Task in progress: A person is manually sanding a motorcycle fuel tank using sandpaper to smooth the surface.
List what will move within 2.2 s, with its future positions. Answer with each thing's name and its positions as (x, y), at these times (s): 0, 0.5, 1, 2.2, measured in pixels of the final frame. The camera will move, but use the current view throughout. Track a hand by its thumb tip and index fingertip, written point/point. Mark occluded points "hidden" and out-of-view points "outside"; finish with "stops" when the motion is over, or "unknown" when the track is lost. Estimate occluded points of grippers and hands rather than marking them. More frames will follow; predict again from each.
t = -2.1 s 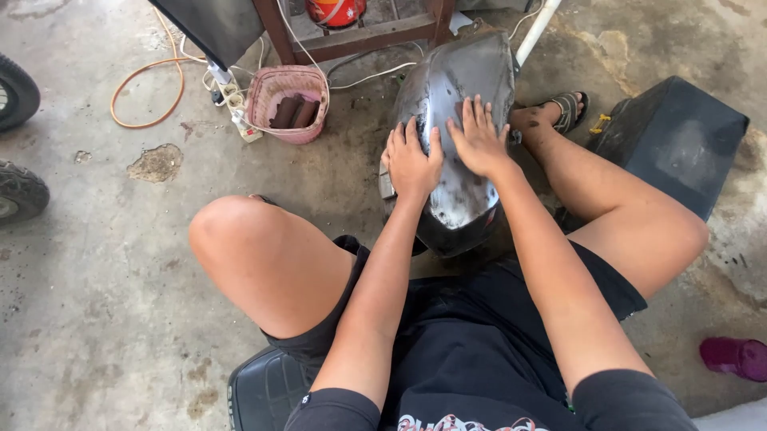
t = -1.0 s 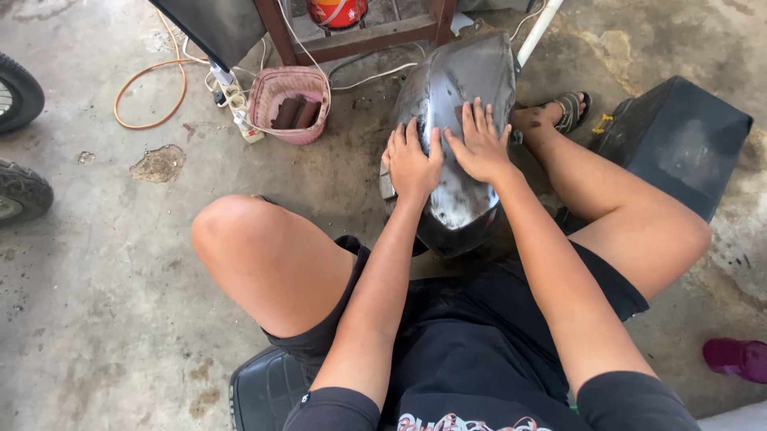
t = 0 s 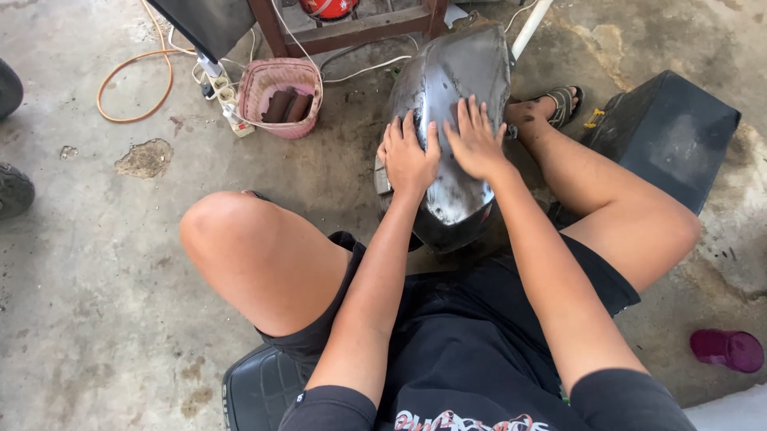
small piece of sandpaper: (475, 132) (480, 139) (479, 152) (487, 152)
right hand: (442, 124)/(459, 99) (449, 130)/(463, 106) (446, 154)/(461, 118) (454, 152)/(467, 120)

